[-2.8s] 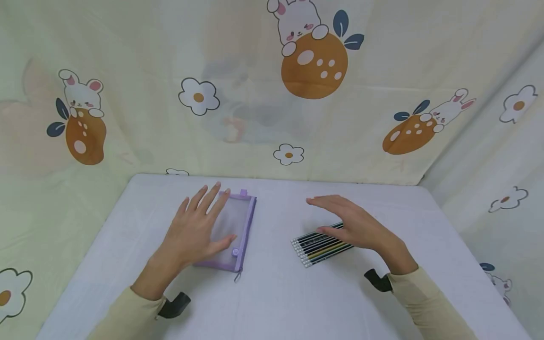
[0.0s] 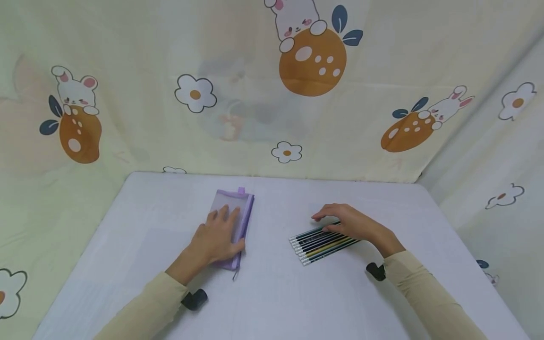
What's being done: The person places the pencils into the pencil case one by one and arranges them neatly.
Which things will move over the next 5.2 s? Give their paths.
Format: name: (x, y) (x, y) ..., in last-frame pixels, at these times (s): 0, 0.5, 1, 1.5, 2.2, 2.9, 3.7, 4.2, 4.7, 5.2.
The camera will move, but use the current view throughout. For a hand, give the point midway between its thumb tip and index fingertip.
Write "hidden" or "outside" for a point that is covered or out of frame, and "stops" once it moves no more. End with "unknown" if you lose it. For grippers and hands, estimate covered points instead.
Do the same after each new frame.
purple mesh zipper pencil case: (228, 230) (228, 228) (227, 227) (227, 227) (225, 225) (224, 223) (222, 221) (222, 220) (220, 219) (220, 216)
teal pencil: (314, 230) (314, 230) (314, 230) (314, 229) (313, 225) (314, 225) (316, 221) stops
left hand: (251, 222) (246, 219) (241, 215) (239, 215) (235, 215) (228, 214) (227, 216) (226, 215) (223, 212) (224, 208)

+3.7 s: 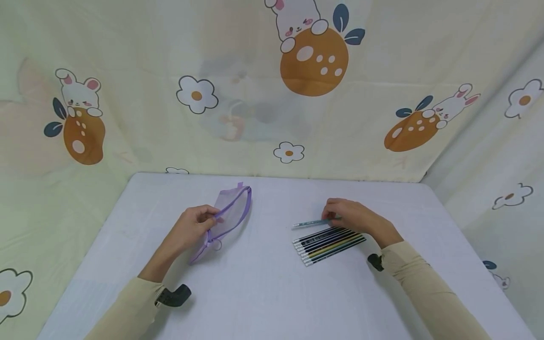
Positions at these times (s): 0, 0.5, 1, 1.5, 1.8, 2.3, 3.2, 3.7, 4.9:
teal pencil: (318, 222) (319, 219) (317, 218) (317, 219) (316, 219) (316, 220) (315, 221) (308, 217) (281, 207)
left hand: (229, 217) (228, 216) (225, 212) (226, 209) stops
right hand: (334, 222) (333, 219) (331, 218) (331, 218) (331, 218) (331, 219) (329, 219) (325, 214) (303, 202)

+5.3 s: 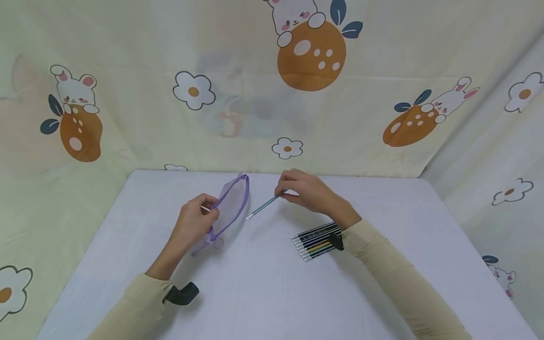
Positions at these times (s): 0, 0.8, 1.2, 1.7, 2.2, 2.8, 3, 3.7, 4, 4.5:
teal pencil: (265, 205) (238, 211) (234, 215) (230, 218) (227, 212) (225, 211) (224, 211) hidden hidden hidden
right hand: (288, 197) (262, 199) (255, 203) (248, 210) (253, 205) (277, 207) (287, 210) (314, 217) (320, 218) (328, 219)

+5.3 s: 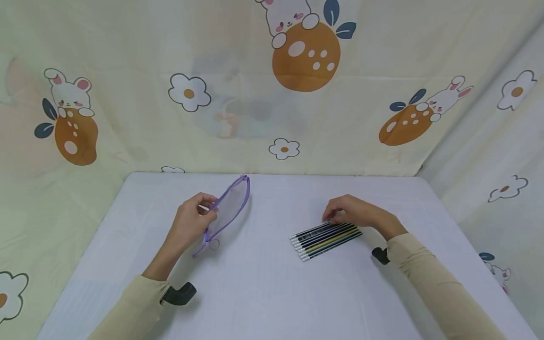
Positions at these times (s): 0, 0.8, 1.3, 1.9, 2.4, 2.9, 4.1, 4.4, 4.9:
black pencil: (317, 228) (316, 226) (316, 226) (318, 220) (313, 213) (310, 211) (268, 199) (256, 200) (242, 204)
right hand: (334, 221) (333, 222) (333, 222) (334, 216) (330, 210) (327, 207) (290, 192) (278, 190) (265, 192)

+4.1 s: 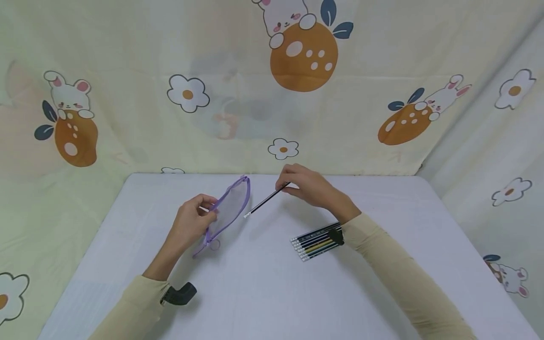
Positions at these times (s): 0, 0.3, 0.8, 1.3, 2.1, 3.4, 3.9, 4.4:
black pencil: (267, 199) (255, 200) (241, 204) (234, 210) (229, 215) (231, 212) (231, 212) (231, 200)
right hand: (289, 192) (278, 190) (264, 192) (257, 197) (249, 203) (255, 186) (256, 183) (254, 182)

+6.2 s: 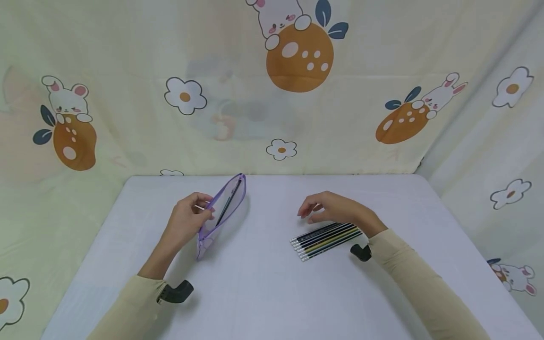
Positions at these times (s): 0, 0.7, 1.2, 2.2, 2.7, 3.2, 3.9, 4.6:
dark purple pencil: (319, 230) (319, 230) (319, 230) (318, 227) (318, 221) (316, 217) (296, 205) (276, 197)
right hand: (312, 218) (329, 223) (333, 222) (336, 220) (337, 215) (335, 209) (315, 196) (295, 187)

